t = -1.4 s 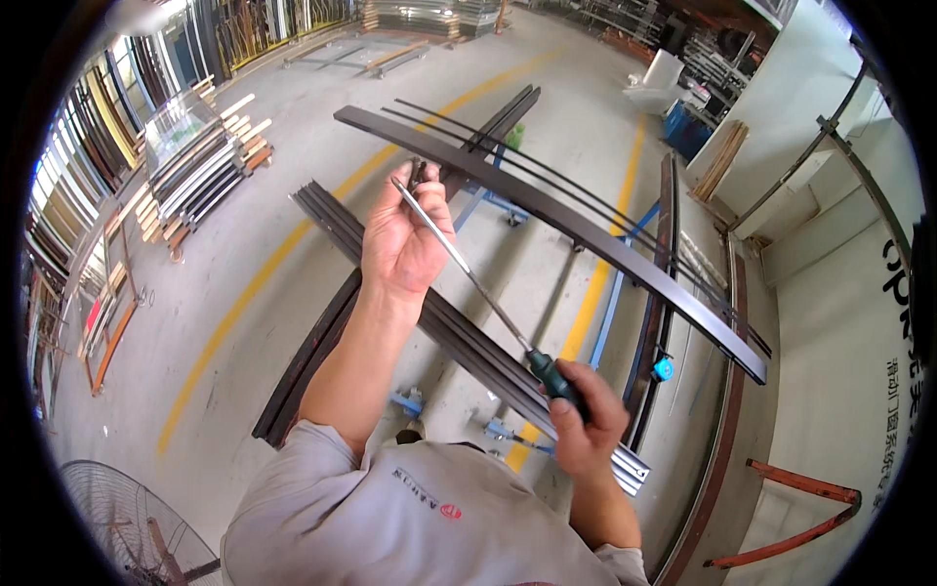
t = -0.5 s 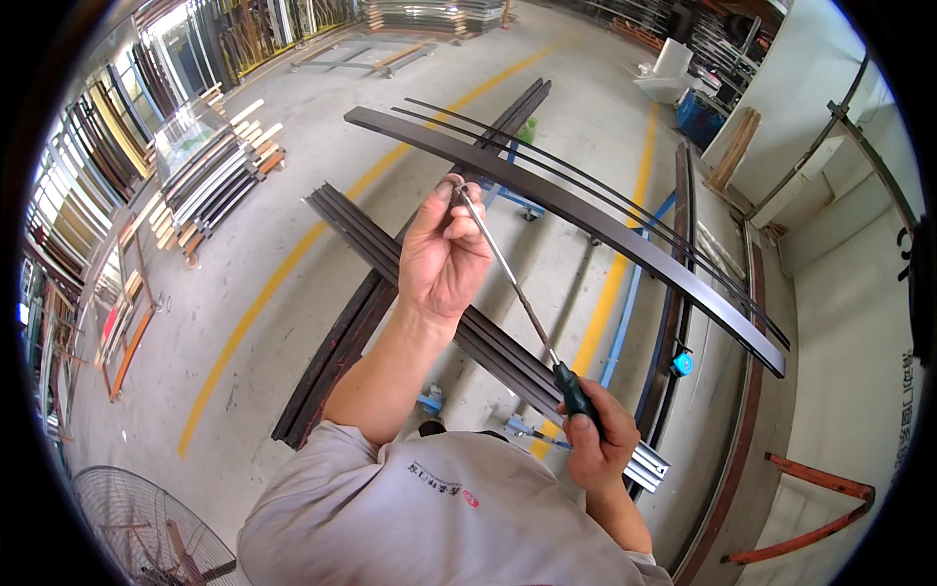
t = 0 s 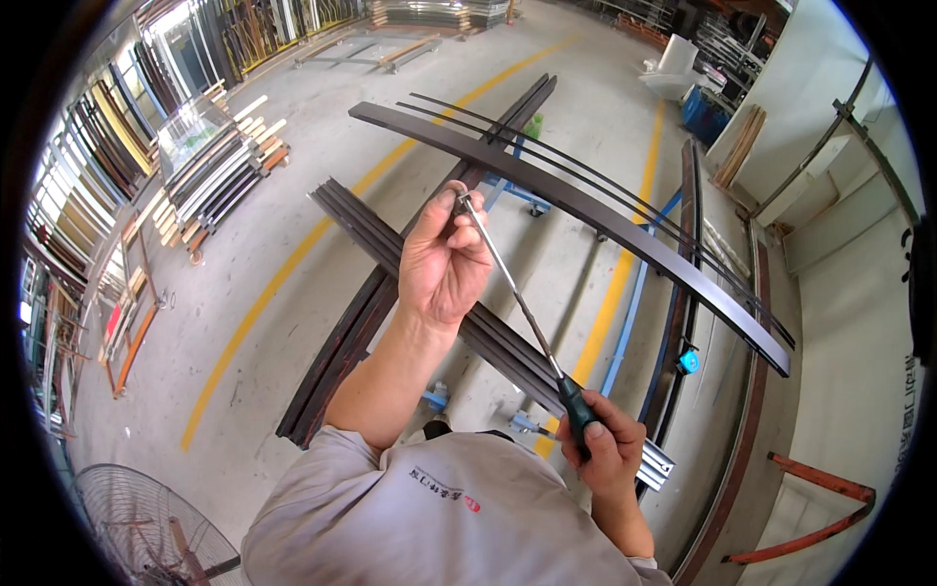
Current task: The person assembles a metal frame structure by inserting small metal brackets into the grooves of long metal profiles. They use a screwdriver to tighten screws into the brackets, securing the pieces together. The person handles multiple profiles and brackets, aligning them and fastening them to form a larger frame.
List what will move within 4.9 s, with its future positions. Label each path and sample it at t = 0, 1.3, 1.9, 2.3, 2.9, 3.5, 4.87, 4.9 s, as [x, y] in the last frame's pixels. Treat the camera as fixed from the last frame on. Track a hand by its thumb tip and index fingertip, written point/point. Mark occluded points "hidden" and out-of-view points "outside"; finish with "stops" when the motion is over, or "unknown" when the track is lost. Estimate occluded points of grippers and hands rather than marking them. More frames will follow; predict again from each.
green-handled screwdriver: [537, 335] [538, 360] [550, 381] [552, 374] [553, 370] [553, 376] [544, 389] [545, 390]
small metal bracket: [460, 202] [466, 225] [546, 287] [552, 294] [553, 301] [550, 316] [526, 281] [526, 280]
left hand: [436, 193]/[453, 185] [442, 218]/[457, 205] [521, 277]/[534, 262] [531, 282]/[544, 269] [532, 292]/[547, 278] [530, 308]/[546, 291] [506, 264]/[522, 267] [506, 263]/[522, 265]
right hand: [588, 426]/[575, 393] [571, 447]/[576, 413] [543, 413]/[552, 387] [543, 388]/[542, 385] [543, 383]/[549, 382] [547, 387]/[548, 388] [540, 384]/[531, 404] [540, 383]/[531, 404]

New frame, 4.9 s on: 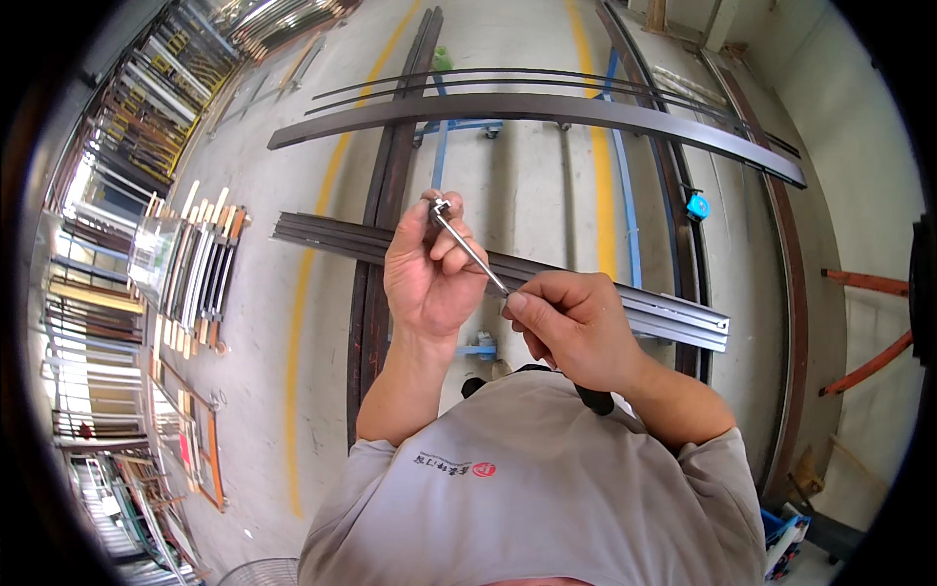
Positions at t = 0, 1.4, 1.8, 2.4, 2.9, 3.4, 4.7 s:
green-handled screwdriver: [524, 308] [497, 281] [469, 314] [433, 402] [422, 476] [339, 451] [242, 413]
small metal bracket: [439, 208] [428, 222] [410, 271] [378, 399] [383, 486] [296, 450] [237, 398]
left hand: [411, 203]/[426, 197] [396, 225]/[411, 207] [382, 274]/[396, 252] [354, 405]/[351, 386] [364, 492]/[360, 477] [285, 450]/[282, 440] [236, 403]/[242, 396]
right hand: [513, 304]/[518, 328] [493, 292]/[511, 296] [460, 324]/[478, 326] [433, 414]/[444, 414] [423, 484]/[430, 481] [339, 461]/[348, 463] [234, 405]/[237, 397]

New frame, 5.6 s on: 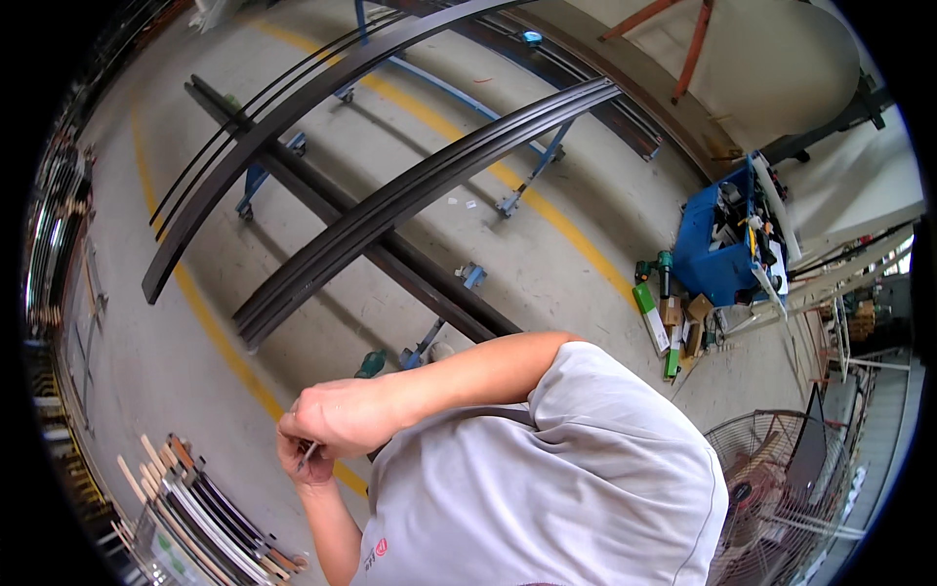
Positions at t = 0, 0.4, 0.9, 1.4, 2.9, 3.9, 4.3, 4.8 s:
green-handled screwdriver: [346, 403] [271, 347] [253, 336] [267, 344] [279, 351] stops
left hand: [281, 428]/[298, 426] [250, 360]/[260, 359] [246, 364]/[242, 351] [247, 365]/[238, 349] [257, 362]/[248, 349] stops
right hand: [321, 452]/[306, 442] [247, 386]/[233, 385] [243, 350]/[237, 340] [257, 358]/[248, 346] [271, 355]/[264, 340] stops

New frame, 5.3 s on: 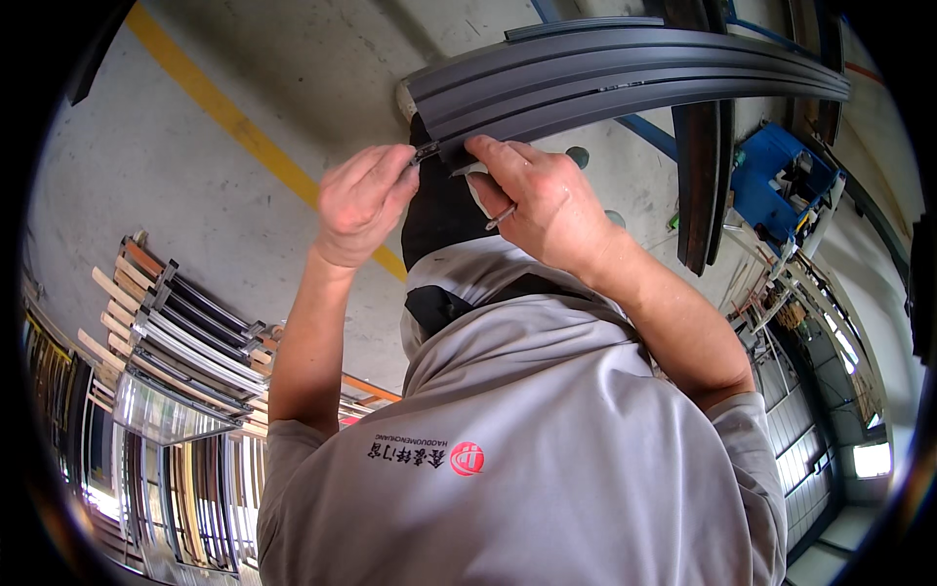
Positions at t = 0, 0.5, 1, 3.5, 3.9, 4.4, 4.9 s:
green-handled screwdriver: [536, 192] [533, 193] [531, 162] [784, 442] [819, 431] [867, 370] [907, 313]
small metal bracket: [426, 151] [440, 143] [444, 133] hidden hidden hidden hidden
left hand: [407, 169]/[408, 149] [424, 162]/[426, 141] [437, 169]/[424, 134] [783, 488]/[795, 485] [820, 463]/[830, 464] [850, 415]/[860, 419] [899, 357]/[907, 364]
right hand: [484, 183]/[474, 144] [480, 180]/[463, 137] [491, 161]/[464, 138] [787, 442]/[793, 439] [818, 427]/[822, 423] [853, 370]/[857, 365] [893, 336]/[898, 325]

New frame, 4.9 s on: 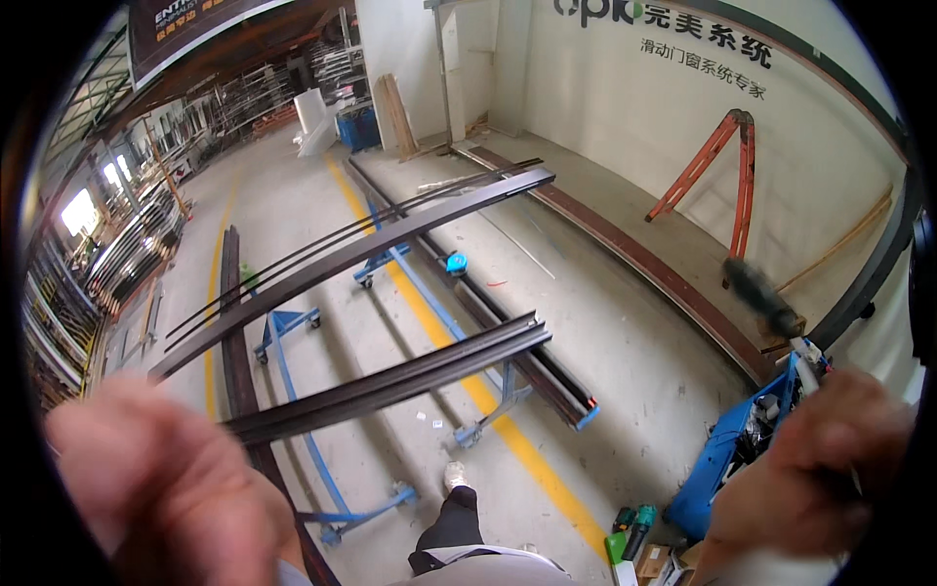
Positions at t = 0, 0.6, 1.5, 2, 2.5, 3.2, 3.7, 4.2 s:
green-handled screwdriver: [798, 340] [594, 390] [578, 366] [508, 346] [524, 355] [582, 335] [562, 332] [565, 333]
blue tape measure: [457, 264] [454, 266] [463, 282] [461, 327] [460, 369] [485, 358] [461, 340] [454, 338]
left hand: [233, 584]/[144, 503] [451, 282]/[443, 286] [464, 280]/[469, 292] [444, 323]/[472, 340] [475, 365]/[493, 364] [485, 377]/[491, 384] [464, 358]/[464, 352] [457, 358]/[458, 352]
right hand: [842, 497]/[827, 439] [563, 369]/[570, 366] [543, 357]/[554, 354] [454, 342]/[474, 323] [472, 353]/[472, 348] [552, 341]/[552, 338] [540, 325]/[538, 323] [548, 320]/[546, 321]

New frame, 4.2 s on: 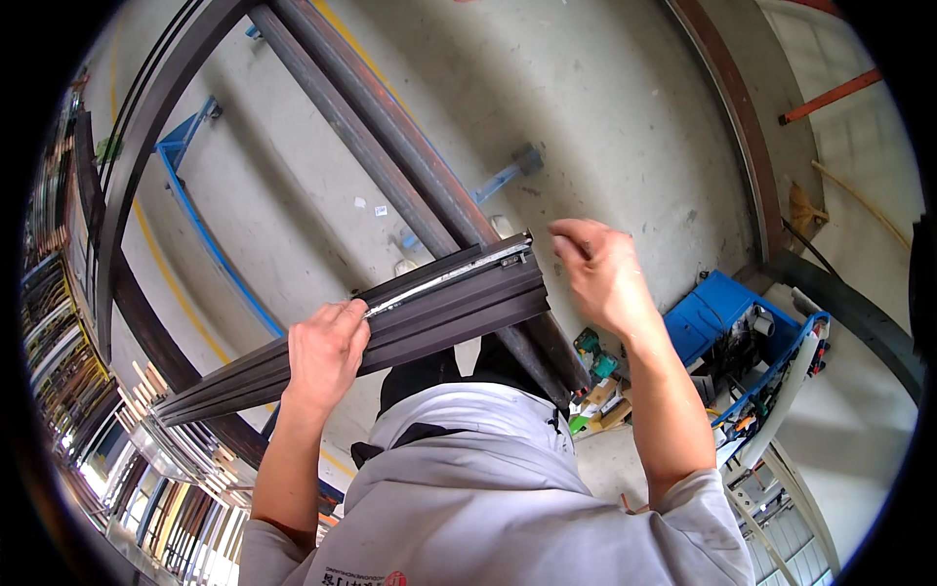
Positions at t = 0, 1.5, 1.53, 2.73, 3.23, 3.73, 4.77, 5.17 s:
green-handled screwdriver: [589, 293] [614, 266] [625, 279] [594, 374] [585, 372] [573, 377] [558, 380] [555, 379]
blue tape measure: [340, 331] [354, 347] stops
right hand: [563, 237]/[557, 224] [603, 244]/[585, 232] [623, 256]/[601, 238] [563, 363]/[567, 326] [555, 357]/[553, 324] [546, 374]/[547, 326] [541, 374]/[538, 323] [539, 369]/[534, 322]

